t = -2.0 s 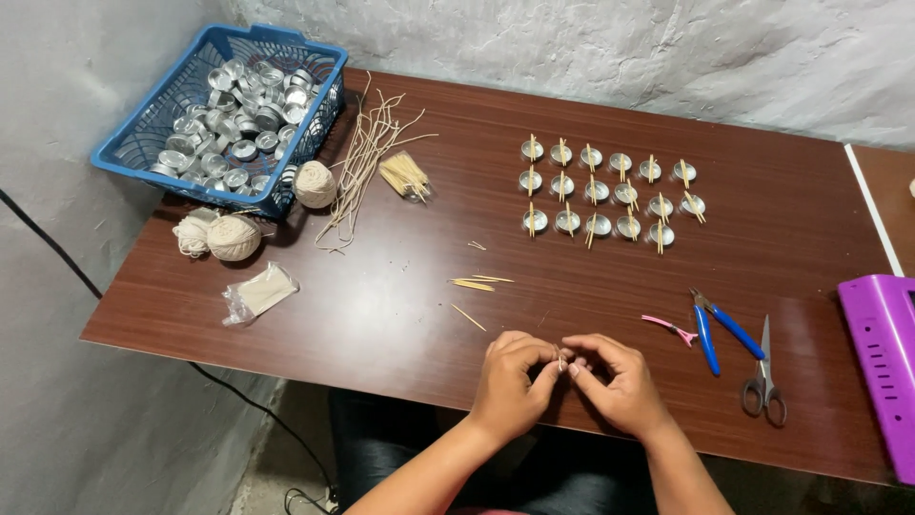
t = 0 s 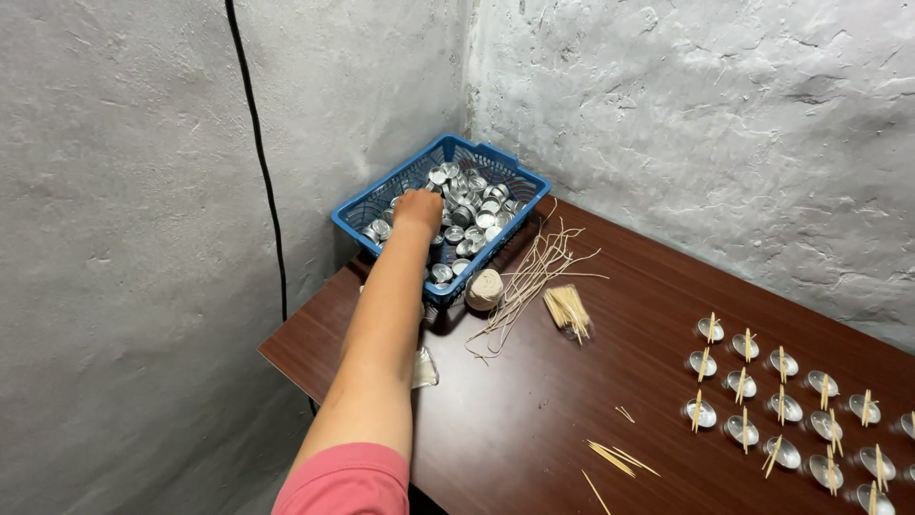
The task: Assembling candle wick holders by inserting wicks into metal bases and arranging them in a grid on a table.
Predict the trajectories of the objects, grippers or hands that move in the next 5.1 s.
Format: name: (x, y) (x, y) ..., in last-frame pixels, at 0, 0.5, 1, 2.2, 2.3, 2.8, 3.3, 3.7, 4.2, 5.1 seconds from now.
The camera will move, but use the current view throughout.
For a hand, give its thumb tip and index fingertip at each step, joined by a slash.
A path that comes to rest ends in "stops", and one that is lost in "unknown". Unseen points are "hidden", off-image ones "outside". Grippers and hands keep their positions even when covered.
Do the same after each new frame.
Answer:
small round metal cup: hidden (593, 430) outside outside outside outside outside outside stops
left hand: (429, 213)/(430, 213) (591, 446)/(597, 390) outside outside outside outside outside outside outside outside

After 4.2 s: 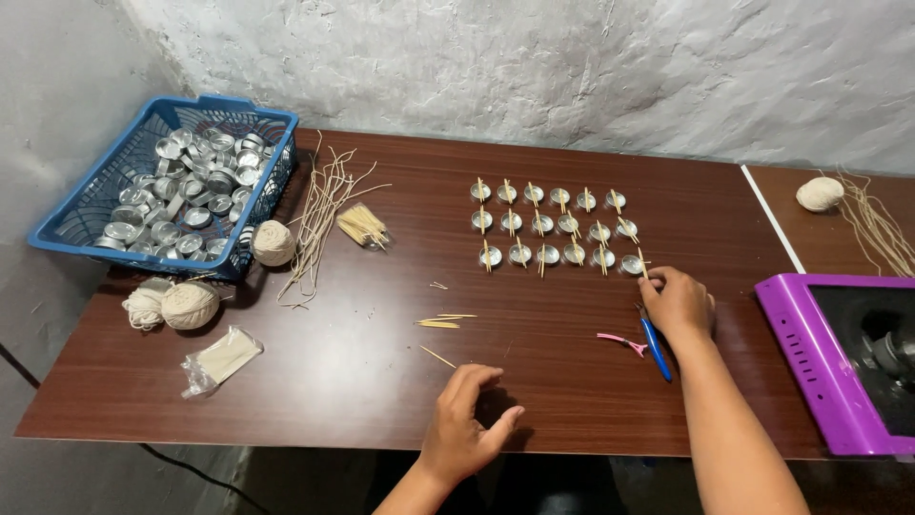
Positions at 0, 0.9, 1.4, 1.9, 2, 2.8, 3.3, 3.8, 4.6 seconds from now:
left hand: (519, 408)/(501, 375) (521, 409)/(504, 376) (521, 410)/(503, 376) (522, 410)/(504, 377) (522, 411)/(504, 377) (522, 411)/(504, 378) (522, 412)/(506, 378) (523, 413)/(507, 380) outside/(438, 512)
right hand: (645, 279)/(647, 277) (658, 281)/(655, 287) (647, 279)/(651, 286) (641, 281)/(647, 290) (641, 280)/(646, 288) (638, 280)/(643, 286) (625, 280)/(652, 270) (626, 267)/(642, 262) (582, 401)/(588, 380)

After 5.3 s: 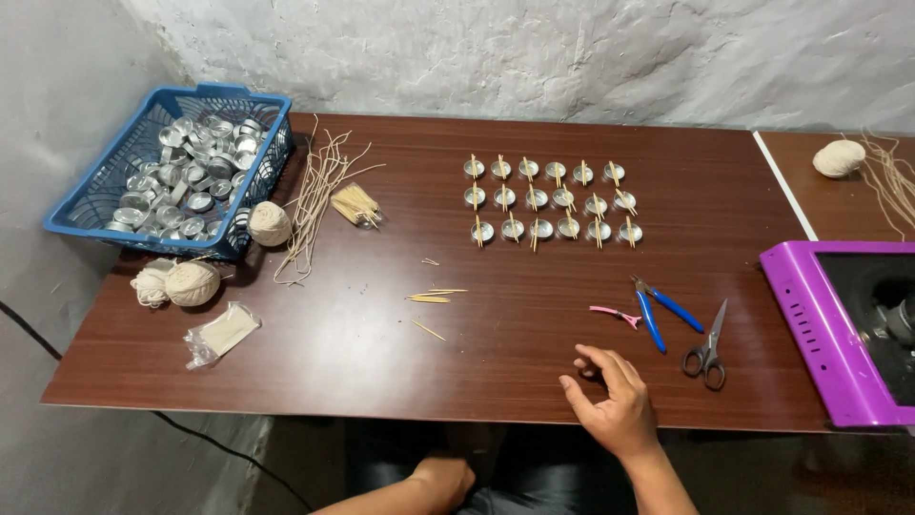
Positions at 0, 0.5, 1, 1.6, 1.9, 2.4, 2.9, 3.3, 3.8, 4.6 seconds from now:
left hand: (461, 489)/(460, 489) outside/(474, 487) (472, 503)/(471, 502) (467, 509)/(474, 497) (463, 511)/(467, 503) (476, 509)/(474, 508) (482, 512)/(478, 499) outside (471, 513)/(468, 495) outside/(481, 503)

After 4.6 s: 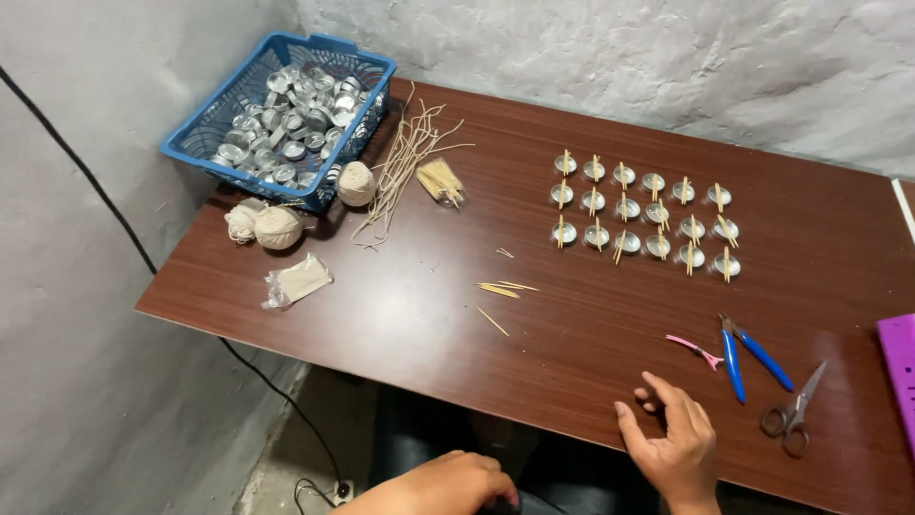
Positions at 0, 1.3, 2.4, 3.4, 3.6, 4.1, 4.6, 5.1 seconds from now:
pair of wooden toothpicks: (497, 289) (505, 291) (501, 267) (505, 341) (504, 340) (503, 341) (507, 347) (510, 345)
short wick piece: (505, 253) (505, 253) (505, 253) (504, 253) (508, 252) (516, 253) (529, 312) (514, 342)
left hand: (483, 514)/(513, 501) (489, 286)/(486, 287) (496, 276)/(500, 274) (501, 343)/(508, 336) (502, 342)/(508, 336) (501, 342)/(507, 339) (505, 348)/(509, 343) (503, 351)/(506, 338)
right hand: (624, 404)/(644, 378) (621, 405)/(641, 377) (622, 403)/(640, 379) (509, 257)/(505, 253) (513, 255)/(516, 254) (524, 254)/(531, 250) (537, 316)/(530, 310) (518, 347)/(513, 344)

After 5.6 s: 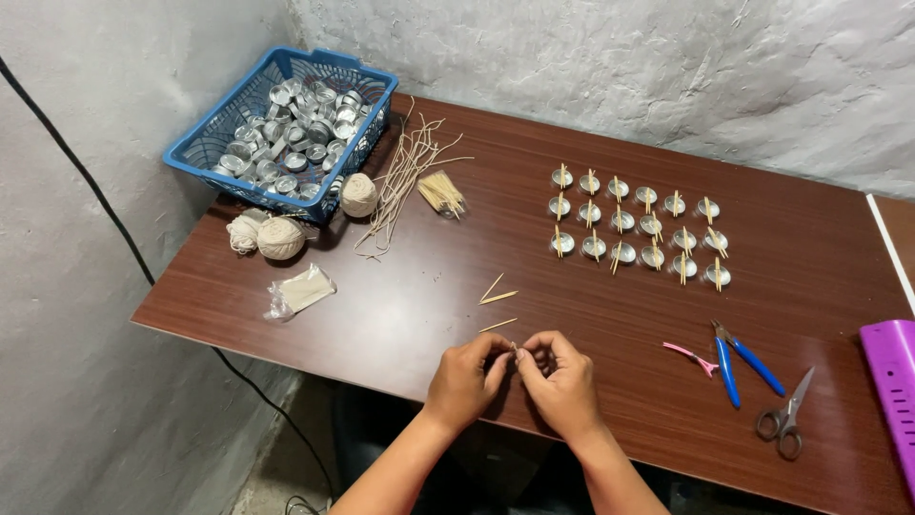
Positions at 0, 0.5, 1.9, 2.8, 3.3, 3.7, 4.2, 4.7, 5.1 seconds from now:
left hand: (508, 357)/(508, 347) (507, 357)/(508, 348) (504, 362)/(509, 354) (509, 364)/(514, 359) (511, 360)/(515, 363) (511, 360)/(514, 365) (516, 365)/(521, 370) stops

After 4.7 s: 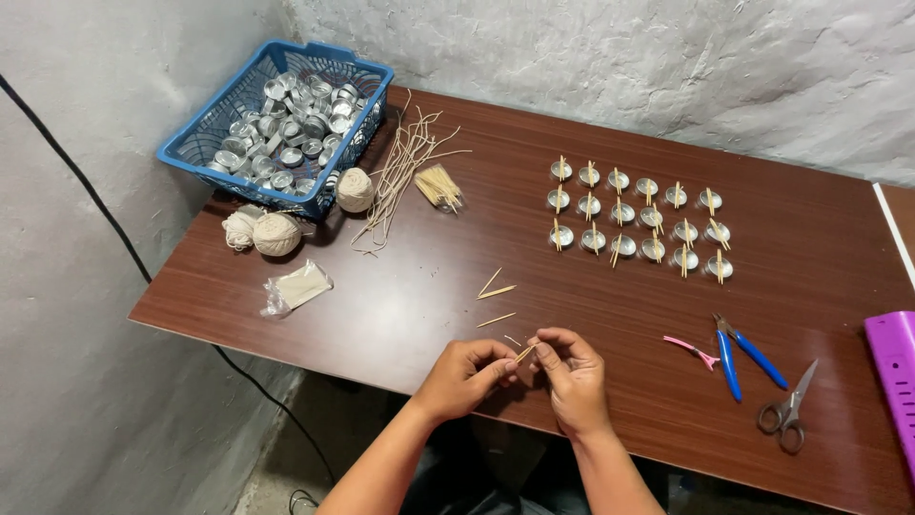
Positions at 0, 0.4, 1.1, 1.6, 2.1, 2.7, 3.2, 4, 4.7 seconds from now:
pair of wooden toothpicks: (525, 353) (522, 357) (522, 350) (519, 356) (514, 368) (512, 364) (505, 352) stops
short wick piece: hidden hidden (518, 348) (516, 353) (512, 368) (507, 361) (502, 356) stops
left hand: (515, 364)/(519, 370) (516, 365)/(519, 373) (512, 355)/(515, 366) (513, 358)/(509, 376) (511, 366)/(502, 385) (511, 367)/(519, 365) (501, 358)/(501, 370) stops
right hand: (536, 348)/(537, 337) (530, 352)/(531, 340) (524, 357)/(524, 338) (522, 358)/(517, 347) (519, 364)/(517, 364) (518, 359)/(517, 360) (589, 354)/(576, 324) (593, 386)/(571, 352) (601, 449)/(602, 442)

